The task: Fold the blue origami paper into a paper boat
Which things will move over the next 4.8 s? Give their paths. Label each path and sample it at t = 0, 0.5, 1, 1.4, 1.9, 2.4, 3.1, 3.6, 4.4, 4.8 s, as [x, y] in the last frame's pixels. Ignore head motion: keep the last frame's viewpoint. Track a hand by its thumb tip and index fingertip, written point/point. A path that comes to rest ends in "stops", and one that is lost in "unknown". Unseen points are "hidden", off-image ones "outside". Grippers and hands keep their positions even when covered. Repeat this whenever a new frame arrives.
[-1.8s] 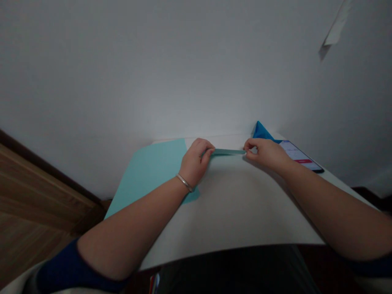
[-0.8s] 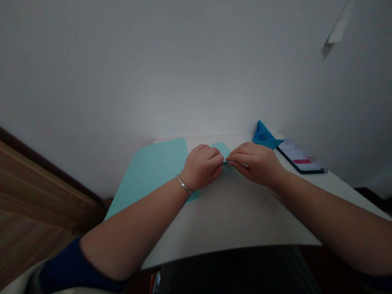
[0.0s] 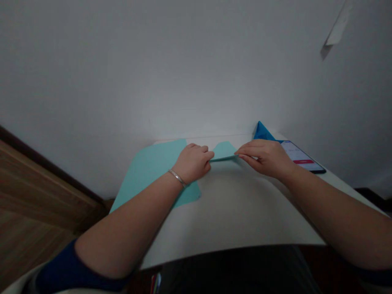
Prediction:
light blue folded origami paper: [224, 152] [225, 152] [226, 158] [219, 168] [227, 163] [229, 164] [229, 166] stops
left hand: [207, 162]/[208, 161] [206, 162]/[204, 160] [211, 160]/[214, 160] [207, 166]/[213, 162] [224, 173]/[224, 165] [224, 175]/[225, 172] [224, 177]/[227, 176] [223, 174]/[222, 173] [222, 167]/[216, 168] [222, 170]/[218, 167]
right hand: [241, 156]/[237, 156] [246, 150]/[240, 150] [238, 170]/[228, 160] [240, 170]/[233, 171] [241, 168]/[238, 170] [241, 173]/[237, 175] [241, 179]/[234, 176] [237, 173]/[231, 173] [237, 164]/[242, 166] [242, 164]/[245, 165]

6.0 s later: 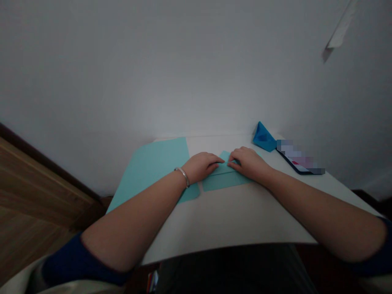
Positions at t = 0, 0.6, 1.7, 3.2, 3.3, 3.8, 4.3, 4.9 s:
light blue folded origami paper: [225, 171] [226, 174] [228, 166] [228, 164] [228, 164] stops
left hand: [218, 166]/[223, 163] [221, 170]/[231, 172] [222, 176]/[229, 170] unknown
right hand: [228, 164]/[230, 163] [228, 163]/[229, 162] [240, 165]/[236, 157] [242, 167]/[244, 166] [242, 166]/[243, 164] [244, 165]/[243, 159] [250, 166]/[254, 164] [238, 154]/[234, 156]

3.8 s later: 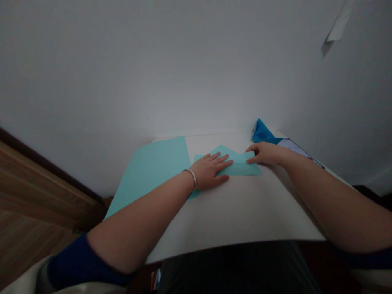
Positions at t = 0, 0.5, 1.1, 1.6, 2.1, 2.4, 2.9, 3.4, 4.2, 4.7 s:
left hand: [228, 178]/[232, 162] [227, 178]/[230, 164] [230, 175]/[232, 162] [230, 175]/[232, 161] [227, 173]/[228, 162] [227, 171]/[225, 165] [221, 167]/[216, 169] [216, 164]/[208, 168] [219, 165]/[211, 166] [222, 168]/[217, 163]
right hand: [247, 162]/[246, 157] [254, 163]/[258, 161] [241, 152]/[237, 154] [236, 159]/[233, 150] [249, 157]/[241, 147] [253, 157]/[246, 144] [257, 157]/[246, 145] [255, 155]/[247, 145] [250, 149]/[242, 145] [233, 161]/[226, 158]

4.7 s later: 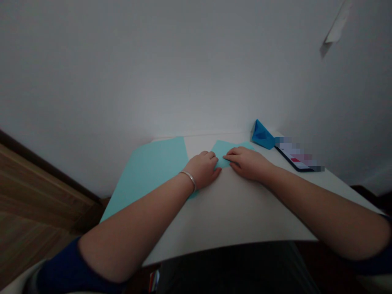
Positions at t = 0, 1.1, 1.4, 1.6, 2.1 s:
left hand: [220, 169]/[215, 165] [215, 166]/[207, 166] [215, 165]/[208, 162] [216, 166]/[217, 158] [218, 166]/[215, 149]
right hand: [231, 163]/[224, 159] [249, 153]/[251, 153] [247, 152]/[251, 152] [243, 153]/[249, 150] [243, 146]/[245, 140]

